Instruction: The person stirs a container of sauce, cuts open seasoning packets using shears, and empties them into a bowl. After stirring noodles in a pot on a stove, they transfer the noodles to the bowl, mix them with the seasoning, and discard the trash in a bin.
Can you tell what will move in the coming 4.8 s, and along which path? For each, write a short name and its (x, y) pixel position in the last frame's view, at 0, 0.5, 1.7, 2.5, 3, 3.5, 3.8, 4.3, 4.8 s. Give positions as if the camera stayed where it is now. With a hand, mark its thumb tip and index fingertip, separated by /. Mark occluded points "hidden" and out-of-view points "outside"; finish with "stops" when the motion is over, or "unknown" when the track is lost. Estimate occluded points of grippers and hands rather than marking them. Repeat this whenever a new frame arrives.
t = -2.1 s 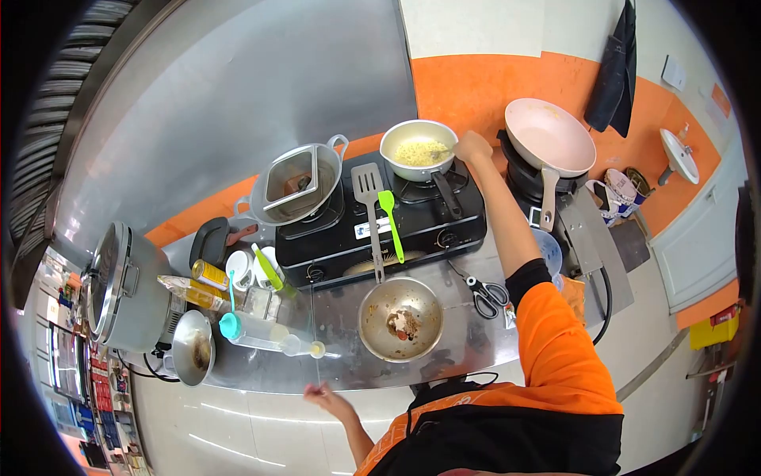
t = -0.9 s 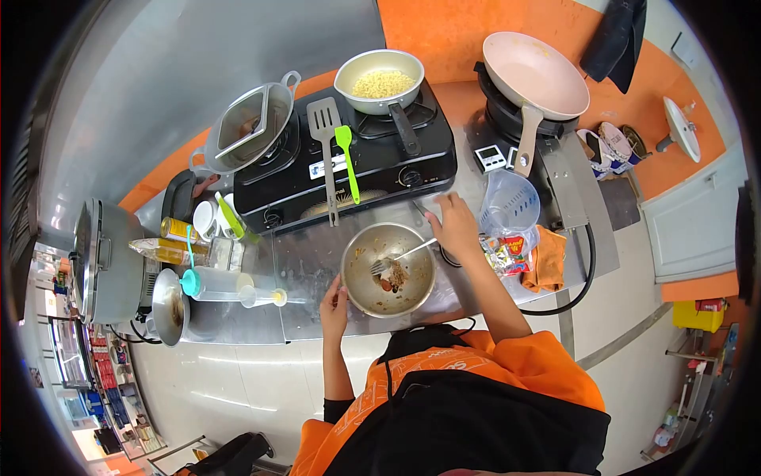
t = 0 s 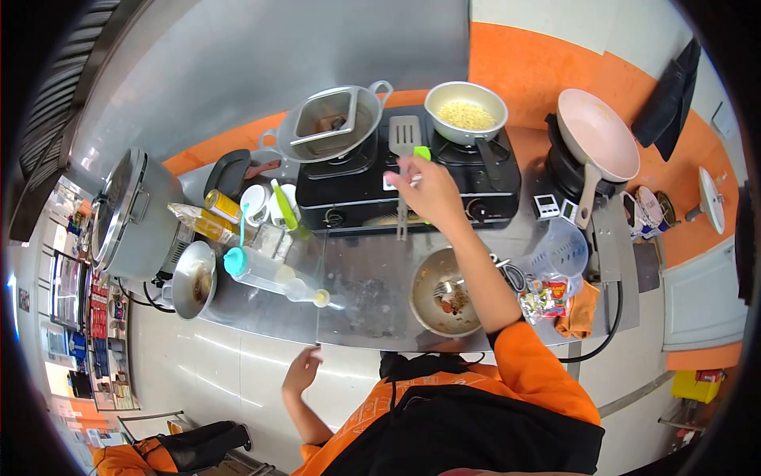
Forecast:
saucepan with black handle: (466, 113) (466, 113) (466, 113) (464, 114) (466, 134) (388, 281) (365, 319) (361, 341) (347, 318)
cooked yellow noodles: (465, 115) (465, 115) (465, 115) (463, 115) (464, 134) (392, 287) (370, 323) (365, 344) (352, 321)
small clear measuring cylinder: (308, 293) (308, 293) (308, 293) (308, 293) (308, 293) (308, 293) (308, 293) (299, 294) (246, 313)
black sauce ladle: (334, 123) (320, 118) (337, 115) (337, 107) stops
left hand: (313, 357)/(316, 347) (240, 331)/(251, 332) (238, 327)/(248, 329) (276, 365)/(284, 381) (415, 324)/(428, 310) (422, 339)/(446, 331) (381, 370)/(389, 363) (316, 298)/(294, 292) (260, 307)/(239, 308)
right hand: (390, 183)/(405, 168) (307, 110)/(314, 110) (314, 105)/(324, 104) (489, 157)/(485, 171) (520, 211)/(512, 226) (457, 369)/(453, 380) (423, 401)/(422, 408) (418, 409)/(419, 417) (397, 382)/(398, 388)

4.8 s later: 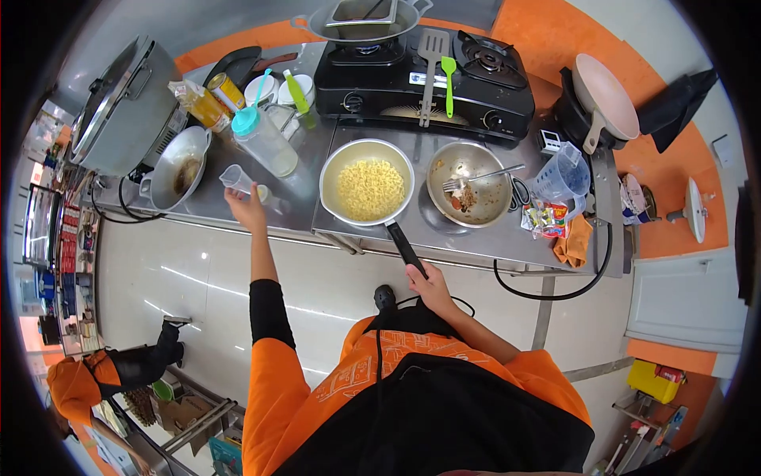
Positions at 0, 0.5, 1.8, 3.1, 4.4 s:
saucepan with black handle: (367, 183) (372, 157) (405, 168) (389, 181) (414, 152)
metal fork: (482, 177) (482, 177) (442, 151) (402, 185) (521, 183)
cooked yellow noodles: (371, 188) (376, 161) (412, 174) (381, 194) (462, 167)
left hand: (256, 184)/(231, 185) (240, 197)/(220, 202) (394, 236)/(405, 255) (375, 264)/(405, 273) (383, 228)/(408, 243)
right hand: (409, 267)/(408, 277) (445, 228)/(454, 243) (473, 151)/(470, 147) (447, 165)/(432, 171) (568, 197)/(556, 194)

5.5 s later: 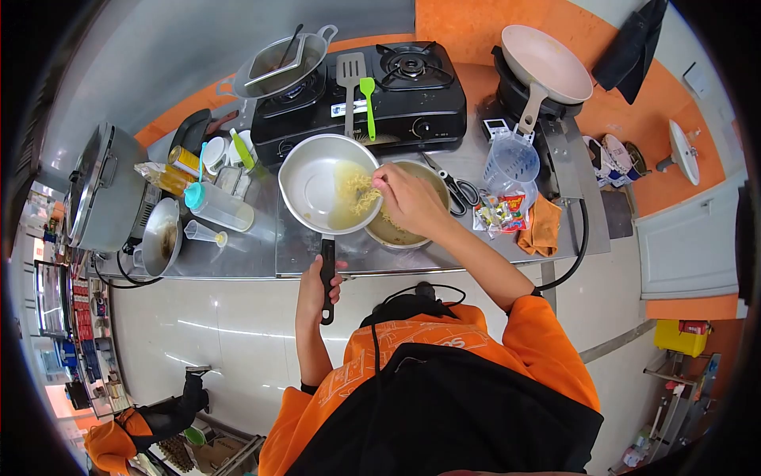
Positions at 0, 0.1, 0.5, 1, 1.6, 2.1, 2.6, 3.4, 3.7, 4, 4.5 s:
saucepan with black handle: (331, 184) (332, 184) (336, 182) (339, 176) (344, 170) (348, 167) (348, 166) (346, 168) (343, 168) (338, 169) (339, 157)
metal fork: (369, 182) (376, 186) (398, 171) (415, 168) (385, 170) (413, 165) (399, 165) (400, 176) (397, 165) (432, 172) (451, 212)
cooked yellow noodles: (364, 194) (379, 201) (395, 204) (398, 204) (398, 206) (403, 206) stops
left hand: (319, 255)/(344, 266) (319, 255)/(344, 266) (321, 252)/(345, 263) (322, 246)/(345, 258) (323, 239)/(346, 253) (324, 234)/(346, 250) (325, 233)/(348, 248) (323, 235)/(346, 249) (320, 235)/(342, 249) (315, 235)/(337, 249) (303, 233)/(329, 247)
right hand: (379, 183)/(381, 181) (388, 178)/(389, 176) (421, 161)/(419, 161) (446, 155)/(442, 159) (397, 173)/(398, 168) (436, 155)/(435, 154) (425, 161)/(423, 157) (420, 172)/(421, 168) (429, 163)/(428, 159) (453, 169)/(451, 165) (494, 238)/(498, 225)

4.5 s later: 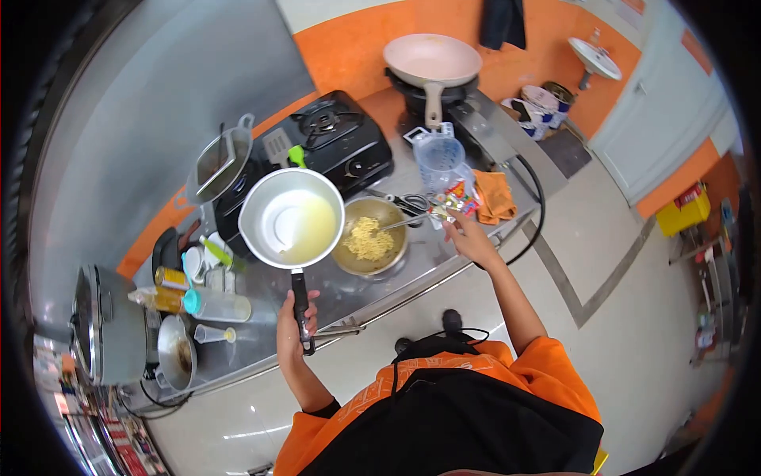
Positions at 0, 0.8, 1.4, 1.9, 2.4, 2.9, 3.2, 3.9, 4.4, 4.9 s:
saucepan with black handle: (293, 219) (610, 168) (712, 216) (730, 240) hidden hidden hidden hidden hidden hidden
left hand: (290, 290)/(317, 294) (615, 215)/(616, 225) (707, 220)/(704, 228) (725, 236)/(723, 243) (735, 245)/(733, 249) (737, 259)/(735, 264) stops
right hand: (448, 224)/(448, 213) (624, 362)/(619, 367) (609, 401)/(606, 399) (685, 346)/(682, 346) (682, 320)/(680, 319) (701, 335)/(700, 336) (716, 324)/(714, 324) (709, 308)/(707, 308) (708, 296)/(706, 295) (693, 259)/(691, 257)

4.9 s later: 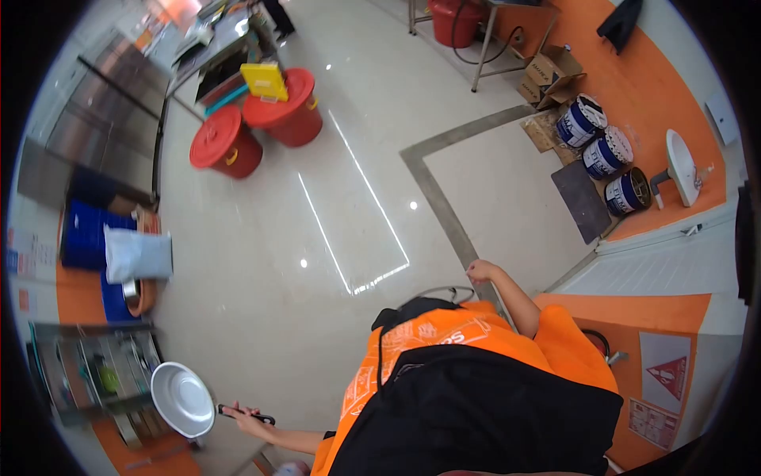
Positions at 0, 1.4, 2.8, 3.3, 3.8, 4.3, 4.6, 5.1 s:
saucepan with black handle: (183, 400) outside outside stops
left hand: (222, 408)/(237, 401) (378, 18)/(376, 23) outside outside outside outside stops
right hand: (466, 274)/(469, 277) outside outside outside outside outside stops

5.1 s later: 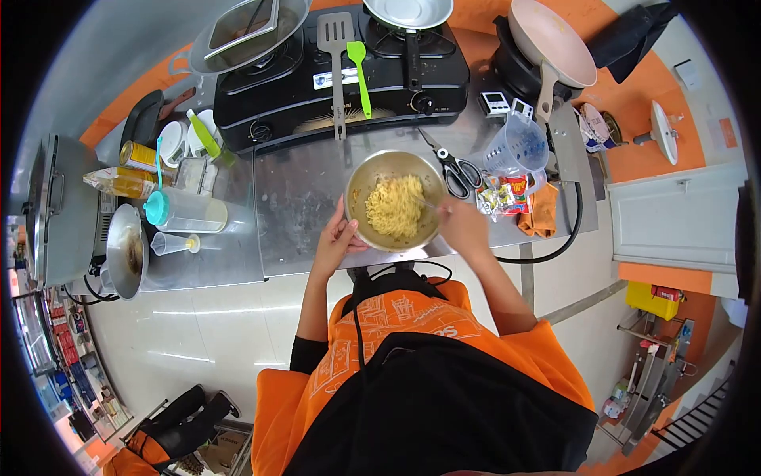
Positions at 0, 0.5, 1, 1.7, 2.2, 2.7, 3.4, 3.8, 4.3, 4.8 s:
metal fork: (429, 206) (411, 222) (408, 223) (406, 213) (442, 202) (423, 206) (423, 212) (425, 228) (404, 239) (385, 220)
cooked yellow noodles: (395, 206) (388, 205) (386, 195) (373, 202) (389, 198) (394, 200) (391, 207) (383, 219) (385, 217) (385, 209)
right hand: (442, 214)/(443, 216) (433, 220)/(437, 222) (430, 225)/(436, 227) (428, 216)/(426, 220) (461, 219)/(464, 219) (436, 218)/(440, 220) (436, 223)/(440, 224) (429, 228)/(434, 226) (420, 236)/(426, 235) (402, 227)/(411, 229)

